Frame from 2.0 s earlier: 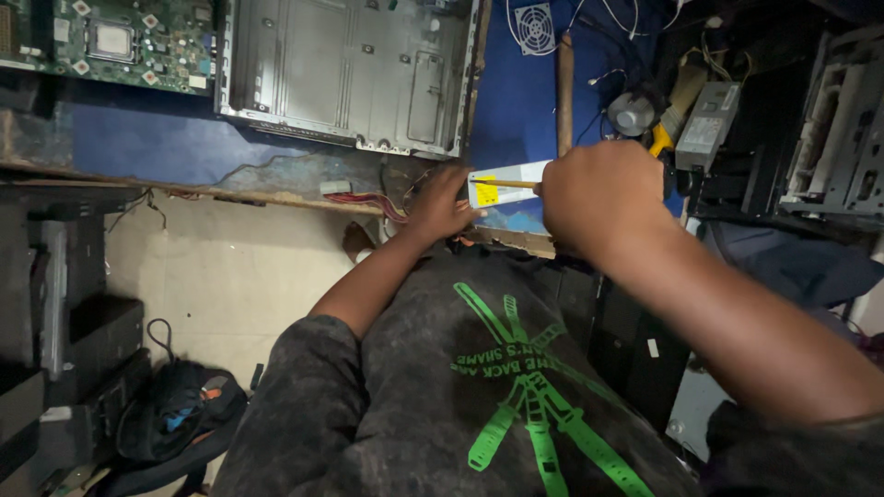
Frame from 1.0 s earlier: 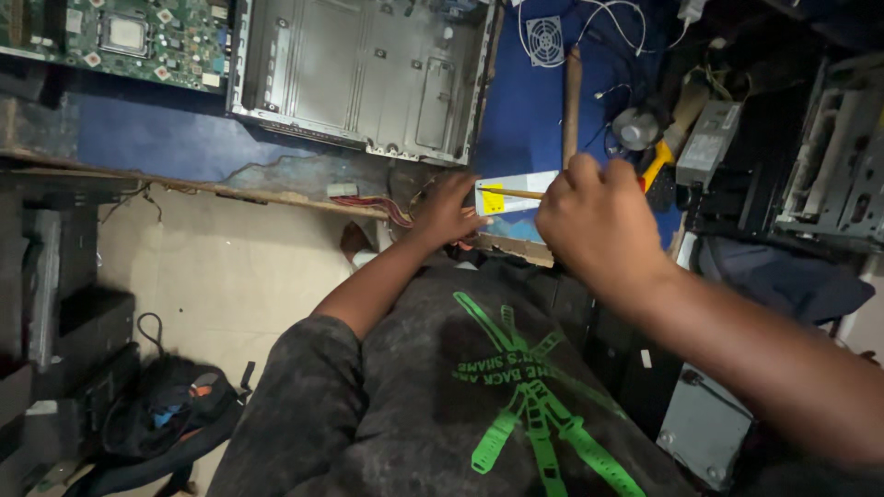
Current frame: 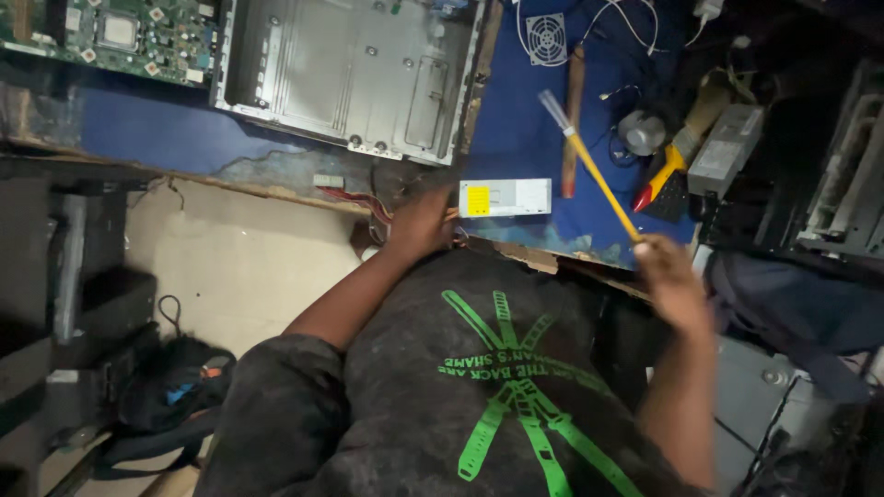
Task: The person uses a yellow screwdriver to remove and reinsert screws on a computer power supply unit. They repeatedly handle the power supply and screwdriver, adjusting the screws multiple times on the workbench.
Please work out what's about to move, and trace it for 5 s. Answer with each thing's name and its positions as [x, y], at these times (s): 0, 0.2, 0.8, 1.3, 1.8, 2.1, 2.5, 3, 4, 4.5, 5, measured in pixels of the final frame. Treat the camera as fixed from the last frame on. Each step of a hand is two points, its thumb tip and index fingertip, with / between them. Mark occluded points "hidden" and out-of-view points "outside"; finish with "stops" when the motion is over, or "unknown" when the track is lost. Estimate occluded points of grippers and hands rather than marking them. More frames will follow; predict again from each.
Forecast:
long yellow screwdriver: [602, 186] [582, 210] [551, 164] stops
silver power supply with fan and yellow label: [504, 199] [499, 199] [484, 196] [490, 213] [498, 211] [498, 210] [498, 211] [499, 205] [498, 201] [493, 200] [519, 202]
left hand: [452, 220]/[451, 187] [439, 222]/[435, 210] [441, 221]/[429, 209] [443, 207]/[428, 215] [437, 243]/[441, 181] [443, 242]/[443, 180] [441, 237]/[446, 187] [442, 227]/[449, 169] [472, 227]/[475, 190] [470, 234]/[471, 195] [496, 227]/[501, 200]
right hand: [639, 244]/[639, 238] [569, 242]/[565, 239] [539, 209]/[555, 199] [520, 247]/[532, 194] [513, 235]/[538, 180] [514, 238]/[532, 180] [512, 236]/[532, 185] [509, 238]/[544, 188] [622, 240]/[633, 230] [625, 237]/[629, 231] [646, 231]/[649, 229]

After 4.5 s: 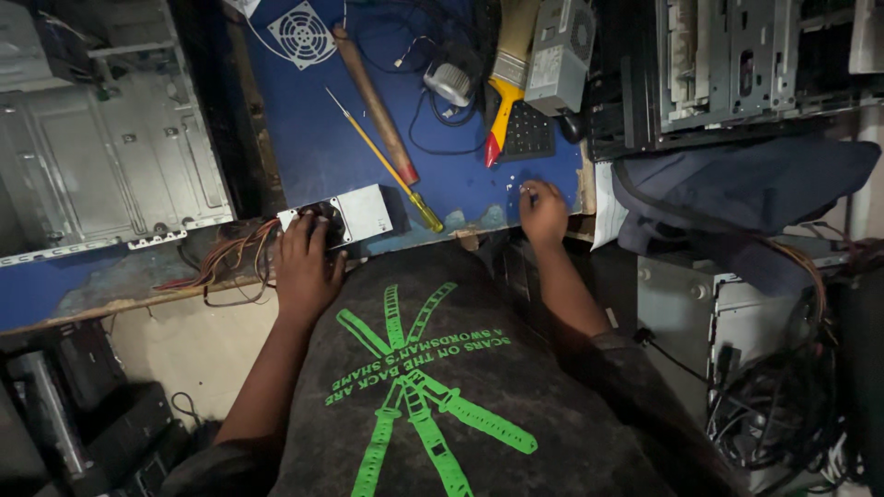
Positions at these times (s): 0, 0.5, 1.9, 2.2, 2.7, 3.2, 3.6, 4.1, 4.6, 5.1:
long yellow screwdriver: [388, 166] [388, 166] [389, 157] [403, 156] [395, 258] [387, 267] [388, 269] [403, 271] [432, 271] [472, 293]
small silver screw: hidden hidden hidden hidden [294, 210] [267, 216] [267, 215] [294, 206] [341, 192] [394, 228]
left hand: [344, 256]/[322, 220] [345, 247]/[333, 220] [303, 250]/[307, 252] [287, 231]/[292, 234] [277, 205]/[286, 203] [261, 214]/[266, 212] [261, 214]/[267, 208] [286, 207]/[299, 204] [383, 220]/[397, 217] [434, 247]/[445, 255]
right hand: [522, 185]/[524, 177] [533, 173]/[537, 169] [419, 208]/[429, 194] [446, 203]/[450, 194] [473, 288]/[476, 271] [475, 291]/[477, 273] [475, 297]/[476, 277] [484, 308]/[483, 295] [486, 323]/[497, 307] [518, 347]/[530, 326]

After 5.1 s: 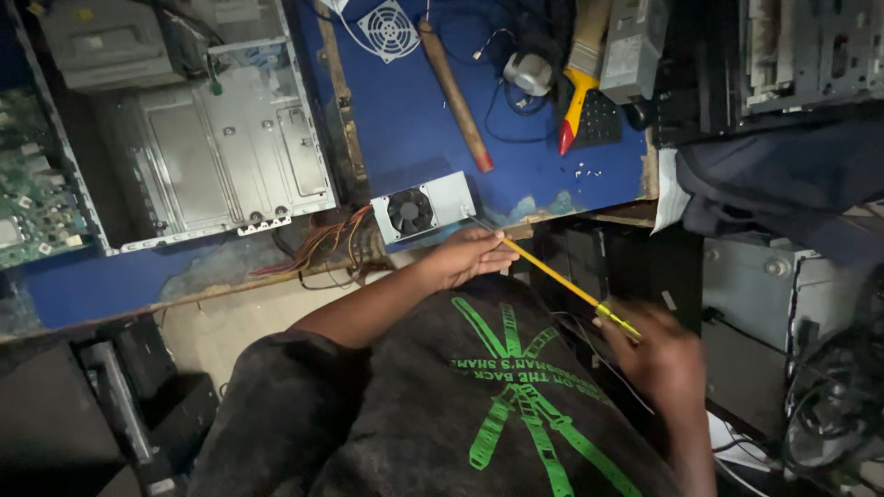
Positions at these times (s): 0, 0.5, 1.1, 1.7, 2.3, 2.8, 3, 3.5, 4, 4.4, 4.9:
long yellow screwdriver: [552, 275] [551, 269] [548, 267] [518, 242] [517, 227] [521, 233] [525, 226] [518, 226] [511, 225] [503, 215] [503, 220]
left hand: [499, 233]/[507, 242] [500, 231]/[509, 242] [499, 231]/[507, 241] [481, 220]/[489, 225] [503, 233]/[505, 216] [514, 243]/[519, 224] [510, 237]/[519, 218] [498, 232]/[509, 209] [493, 229]/[515, 188] [498, 224]/[511, 195] [494, 229]/[508, 203]
right hand: [603, 324]/[614, 304] [596, 313]/[603, 291] [592, 311]/[598, 290] [587, 297]/[561, 275] [496, 212]/[548, 232] [502, 227]/[549, 233] [516, 279]/[515, 243] [500, 244]/[521, 216] [523, 275]/[506, 244] [485, 233]/[525, 217] [479, 235]/[530, 220]

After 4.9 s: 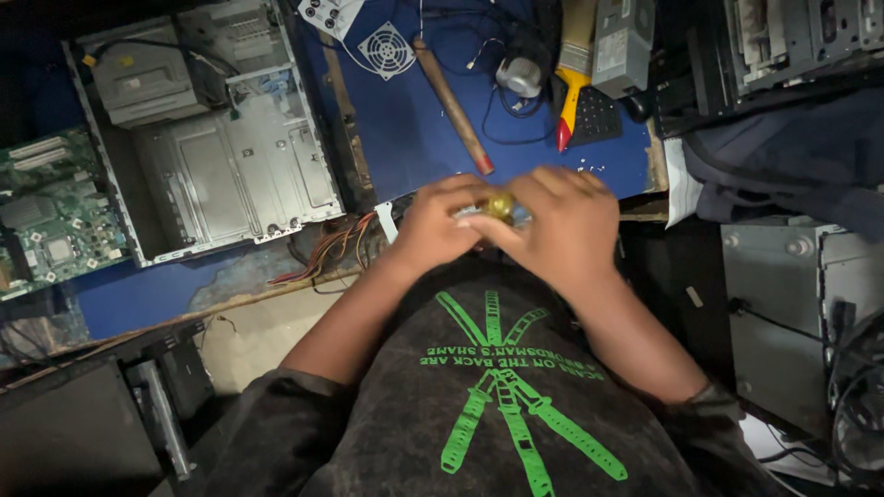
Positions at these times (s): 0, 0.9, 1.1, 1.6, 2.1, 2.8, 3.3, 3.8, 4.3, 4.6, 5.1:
long yellow screwdriver: [492, 207] [503, 212] [506, 213] [508, 225] [498, 221] [483, 214] [492, 209] [505, 205] [469, 212] [503, 210] [474, 217]
silver power supply with fan and yellow label: [406, 211] [406, 211] [406, 211] [406, 211] [418, 202] [433, 209] stops
left hand: [489, 220]/[499, 194] [481, 214]/[495, 196] [486, 218]/[503, 196] [498, 239]/[506, 223] [472, 222]/[473, 195] [436, 238]/[427, 184] stops
right hand: [465, 220]/[513, 202] [503, 223]/[474, 191] [490, 217]/[503, 192] [478, 248]/[490, 230] [476, 188]/[503, 214] [502, 236]/[545, 239] [504, 217]/[493, 213] [561, 172]/[529, 158] [476, 236]/[512, 253] [548, 178]/[532, 213] [496, 253]/[521, 263]

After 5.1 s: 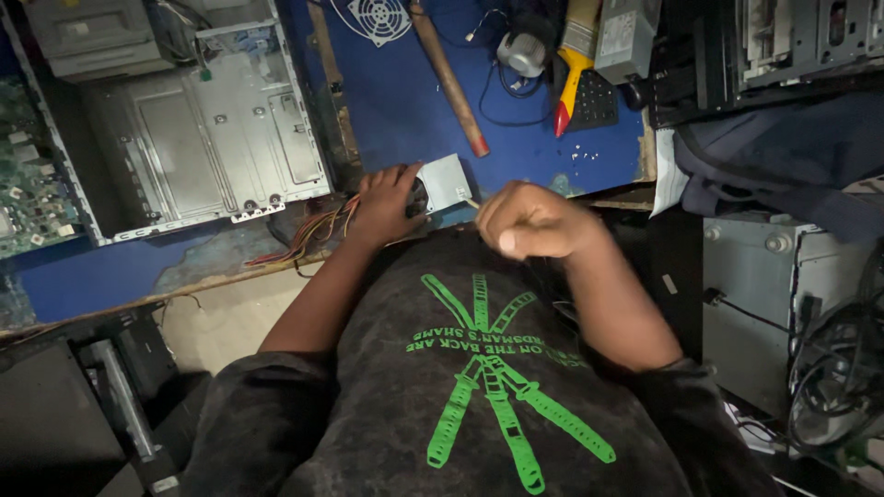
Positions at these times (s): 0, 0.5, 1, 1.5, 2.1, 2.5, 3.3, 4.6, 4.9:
long yellow screwdriver: [481, 207] [593, 205] [590, 231] [588, 232] [481, 213] [415, 201] [373, 189] [351, 187] [352, 153]
white square fan grille: [378, 14] [378, 14] [378, 14] [378, 14] [378, 14] [378, 14] [378, 14] [409, 42] [435, 151]
left hand: [425, 221]/[420, 162] [427, 225]/[426, 169] [436, 215]/[450, 202] [430, 225]/[433, 208] [457, 233]/[459, 220] [413, 226]/[410, 219] [382, 211]/[382, 207] [363, 216]/[362, 207] [379, 184]/[367, 177]
right hand: [504, 247]/[525, 256] [704, 212]/[652, 228] [690, 218]/[650, 239] [682, 210]/[646, 233] [571, 168]/[542, 181] [566, 174]/[569, 173] [500, 140]/[503, 135] [380, 19]/[371, 13] [470, 119]/[416, 145]

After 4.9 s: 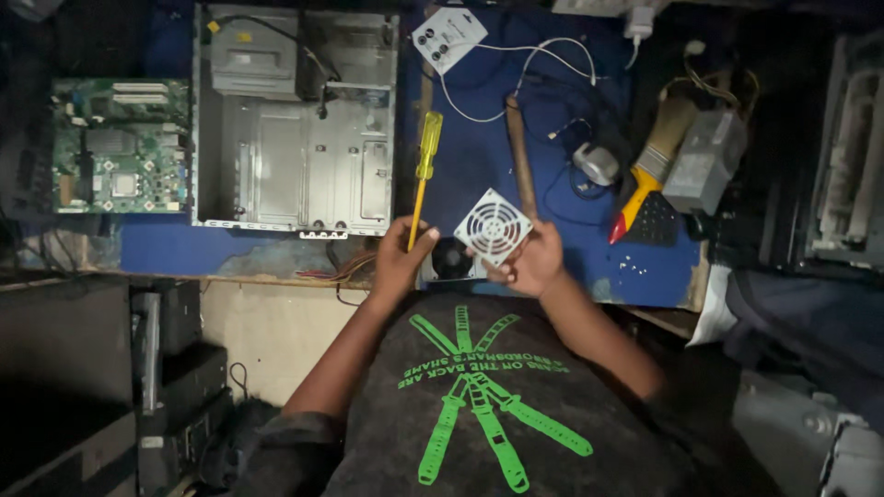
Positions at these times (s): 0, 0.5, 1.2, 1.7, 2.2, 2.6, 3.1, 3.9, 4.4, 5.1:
long yellow screwdriver: [418, 204] [433, 214] [423, 226] [438, 232] [432, 228] stops
white square fan grille: [492, 226] [475, 246] [462, 260] [457, 255] stops
left hand: [433, 237]/[425, 228] [455, 254]/[441, 239] [444, 251]/[433, 241] [443, 247]/[443, 254] [439, 250]/[432, 249] [440, 248]/[433, 245] stops
right hand: [532, 208]/[476, 217] [498, 240]/[482, 240] [473, 250]/[477, 229] [465, 238]/[472, 227] stops

